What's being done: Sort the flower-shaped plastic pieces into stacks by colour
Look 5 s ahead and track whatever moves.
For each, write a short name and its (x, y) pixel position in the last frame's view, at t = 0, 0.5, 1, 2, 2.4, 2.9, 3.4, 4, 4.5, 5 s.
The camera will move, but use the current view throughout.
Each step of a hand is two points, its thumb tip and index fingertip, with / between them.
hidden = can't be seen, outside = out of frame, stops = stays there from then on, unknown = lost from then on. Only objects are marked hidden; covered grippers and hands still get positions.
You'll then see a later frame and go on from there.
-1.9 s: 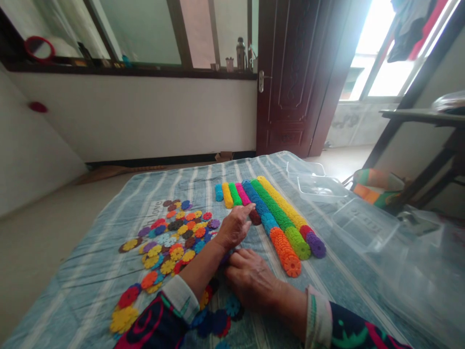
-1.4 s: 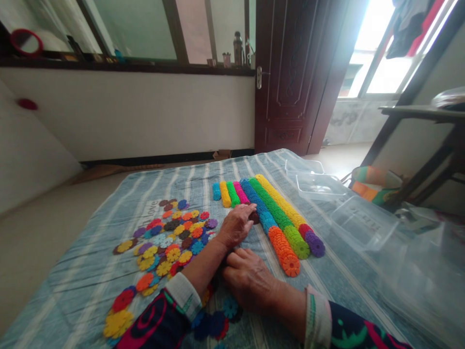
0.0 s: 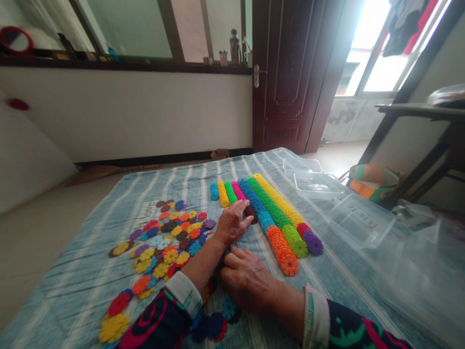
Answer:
brown plastic flower piece: hidden hidden hidden hidden hidden (182, 245) (197, 234) (244, 208) hidden hidden
left hand: (251, 217)/(250, 202) (251, 218)/(252, 204) (249, 216)/(249, 202) (195, 237)/(198, 231) (164, 245)/(169, 246) (181, 252)/(186, 250) (194, 234)/(197, 238) (246, 221)/(247, 225) (247, 219)/(248, 221) (197, 225)/(197, 232)
right hand: (221, 281)/(226, 284) (221, 281)/(226, 283) (221, 282)/(226, 284) (223, 280)/(227, 288) (223, 284)/(228, 297) (223, 283)/(228, 293) (221, 283)/(226, 288) (210, 306)/(221, 308) (209, 304)/(220, 306) (214, 306)/(221, 315)

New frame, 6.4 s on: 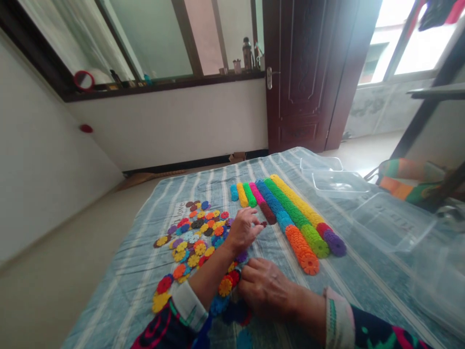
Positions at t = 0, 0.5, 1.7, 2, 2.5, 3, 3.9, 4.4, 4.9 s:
left hand: (260, 226)/(260, 229) (269, 222)/(270, 226) (241, 225)/(241, 229) (206, 242)/(210, 239) (209, 235)/(211, 237) (201, 232)/(208, 236) (269, 217)/(271, 222) (270, 223)/(268, 225) (254, 226)/(254, 230)
right hand: (239, 291)/(246, 296) (238, 291)/(245, 295) (242, 292)/(248, 307) (242, 291)/(248, 307) (243, 291)/(247, 301) (241, 293)/(245, 298) (237, 291)/(243, 293) (238, 290)/(244, 295) (239, 291)/(245, 297)

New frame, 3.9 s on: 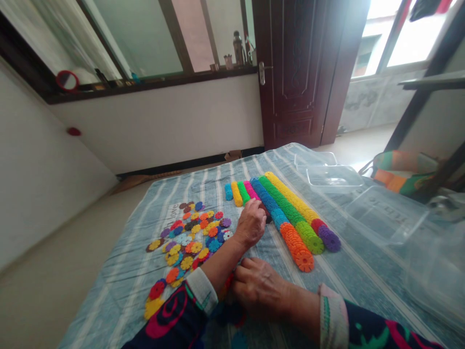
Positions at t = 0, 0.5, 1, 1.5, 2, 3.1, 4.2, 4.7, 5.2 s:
left hand: (264, 216)/(266, 221) (265, 222)/(263, 224) (249, 226)/(249, 229) (270, 221)/(263, 226) (266, 221)/(265, 224) (267, 221)/(267, 224) (206, 259)/(203, 272) (202, 275)/(214, 263) (193, 292)/(207, 290)
right hand: (232, 293)/(238, 295) (233, 292)/(239, 296) (234, 293)/(240, 299) (233, 294)/(235, 296) (233, 293)/(236, 296) (234, 293)/(240, 298) (237, 294)/(247, 310) (238, 297)/(251, 310) (243, 285)/(244, 293)

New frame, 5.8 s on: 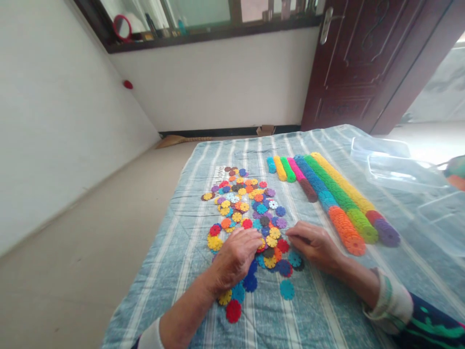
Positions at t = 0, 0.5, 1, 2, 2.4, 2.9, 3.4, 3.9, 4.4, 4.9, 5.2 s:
brown plastic flower piece: hidden hidden (234, 217) (235, 222) (235, 222) (266, 205) (306, 191) hidden hidden hidden hidden
left hand: (254, 247)/(265, 245) (231, 223)/(242, 217) (225, 220)/(234, 213) (231, 227)/(236, 224) (231, 225)/(236, 222) (265, 205)/(264, 210) (305, 193)/(308, 196) (302, 197)/(301, 197) (302, 197)/(303, 199) (243, 213)/(247, 208) (257, 227)/(266, 219)

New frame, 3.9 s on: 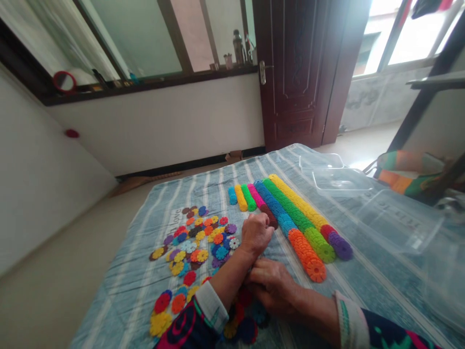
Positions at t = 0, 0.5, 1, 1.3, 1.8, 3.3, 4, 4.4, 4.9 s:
brown plastic flower piece: hidden hidden hidden hidden (196, 267) (209, 259) (207, 265) (207, 271) (216, 254)
left hand: (268, 229)/(268, 229) (269, 229)/(270, 232) (205, 268)/(211, 259) (223, 284)/(234, 268) (193, 273)/(197, 269) (211, 260)/(212, 261) (212, 266)/(210, 273) (208, 275)/(211, 277) (217, 254)/(221, 258)
right hand: (252, 286)/(245, 292) (252, 286)/(245, 296) (251, 289)/(251, 301) (253, 291)/(252, 303) (251, 291)/(251, 303) (250, 286)/(252, 299) stops

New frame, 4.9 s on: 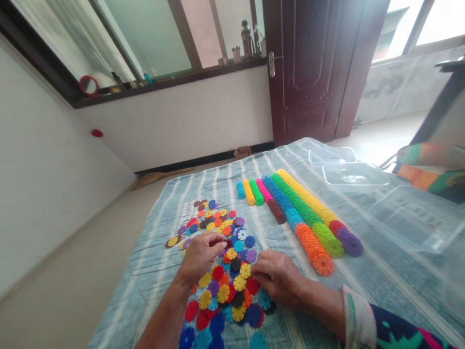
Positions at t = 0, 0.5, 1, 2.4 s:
brown plastic flower piece: (225, 243) (277, 216) hidden hidden
left hand: (226, 243)/(229, 247) (275, 218)/(280, 221) (259, 217)/(261, 221) (200, 249)/(197, 251)

